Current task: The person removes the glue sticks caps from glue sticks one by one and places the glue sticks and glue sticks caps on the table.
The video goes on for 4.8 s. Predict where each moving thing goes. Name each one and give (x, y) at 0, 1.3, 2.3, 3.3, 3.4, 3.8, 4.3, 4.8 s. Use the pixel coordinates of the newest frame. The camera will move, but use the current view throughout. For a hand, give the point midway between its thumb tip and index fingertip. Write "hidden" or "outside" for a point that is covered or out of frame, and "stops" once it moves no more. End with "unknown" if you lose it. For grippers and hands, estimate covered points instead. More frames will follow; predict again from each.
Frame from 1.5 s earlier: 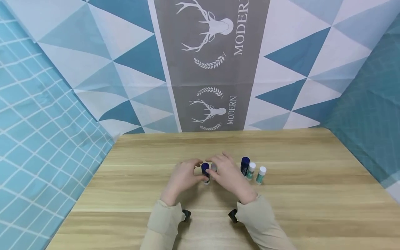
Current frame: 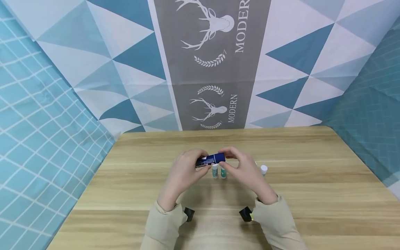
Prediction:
dark blue glue stick: (206, 161) (210, 156) (211, 157) (216, 153) stops
dark blue glue stick cap: (220, 158) (225, 155) (225, 155) (231, 151) stops
left hand: (205, 163) (209, 157) (209, 158) (216, 154) stops
right hand: (215, 158) (218, 156) (219, 156) (226, 153) stops

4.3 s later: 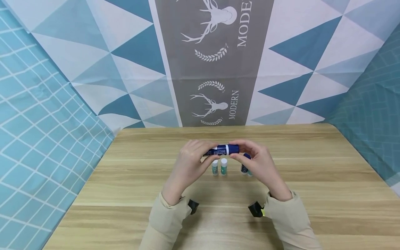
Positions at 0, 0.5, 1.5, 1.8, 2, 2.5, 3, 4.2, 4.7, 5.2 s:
dark blue glue stick: (216, 150) (216, 150) (216, 149) (216, 149) (216, 150) (213, 148) (211, 147) (201, 143) stops
dark blue glue stick cap: (234, 149) (234, 150) (235, 149) (236, 149) (236, 149) (237, 148) (240, 147) (251, 142) (258, 140) (262, 141)
left hand: (216, 152) (215, 152) (214, 151) (213, 150) (213, 150) (211, 149) (208, 147) (201, 143) (200, 142) (196, 143)
right hand: (228, 151) (228, 151) (229, 151) (229, 150) (229, 150) (231, 149) (235, 148) (248, 139) (254, 139) (258, 140)

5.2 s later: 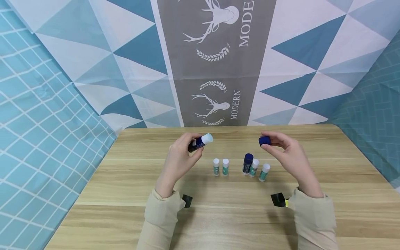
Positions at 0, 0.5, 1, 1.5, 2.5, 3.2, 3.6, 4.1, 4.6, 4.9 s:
dark blue glue stick: (200, 143) (198, 144) (195, 144) (194, 144) (192, 146) (191, 149) (192, 151) (193, 153) stops
dark blue glue stick cap: (264, 141) (270, 141) (273, 142) (275, 144) (276, 147) (274, 151) (274, 154) (275, 156) (274, 158) (275, 159)
left hand: (197, 143) (196, 143) (195, 143) (194, 144) (192, 146) (189, 146) (190, 149) (191, 152) stops
right hand: (260, 140) (265, 140) (268, 141) (270, 143) (271, 145) (270, 151) (271, 154) (271, 155) (271, 157) (273, 158)

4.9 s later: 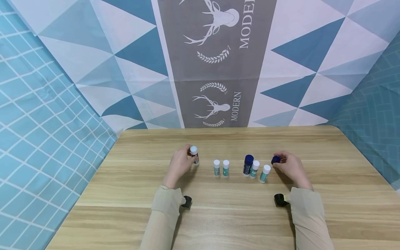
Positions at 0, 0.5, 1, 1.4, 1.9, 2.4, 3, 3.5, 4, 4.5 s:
left hand: (192, 154) (192, 154) (192, 152) (191, 149) (191, 145) (200, 151) (210, 161) (212, 162) (214, 167) (214, 170)
right hand: (273, 160) (273, 160) (273, 161) (274, 161) (280, 153) (271, 145) (247, 146) (228, 155) (217, 160) (214, 164)

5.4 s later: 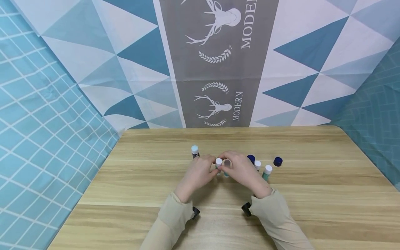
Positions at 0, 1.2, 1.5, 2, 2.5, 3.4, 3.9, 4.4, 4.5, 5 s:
small green glue stick: (218, 169) (222, 151) stops
white glue stick cap: (219, 162) (235, 150) (237, 151) (238, 152) (239, 152) (239, 153) (240, 152) stops
left hand: (215, 167) (224, 152) (226, 153) (227, 155) (227, 156) (226, 156) (226, 156) (226, 156) stops
right hand: (215, 165) (228, 152) (230, 153) (232, 154) (232, 155) (232, 155) (232, 155) stops

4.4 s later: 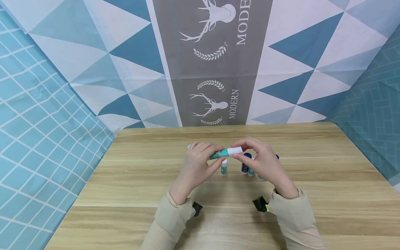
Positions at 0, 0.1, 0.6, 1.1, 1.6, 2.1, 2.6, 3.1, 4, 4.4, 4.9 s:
small green glue stick: (220, 153) (220, 153) (220, 152) (219, 150) (216, 149) (212, 147) (207, 144) (202, 141) (193, 141) (189, 139) (187, 140)
white glue stick cap: (238, 150) (238, 150) (238, 149) (239, 149) (241, 148) (246, 146) (251, 142) (255, 141) (262, 140) (267, 139) (274, 137)
left hand: (222, 155) (221, 155) (220, 153) (218, 152) (216, 150) (211, 147) (206, 144) (201, 141) (191, 139) (187, 138) (184, 139)
right hand: (230, 153) (230, 152) (231, 151) (232, 151) (235, 150) (239, 147) (244, 143) (249, 142) (257, 139) (260, 139) (269, 137)

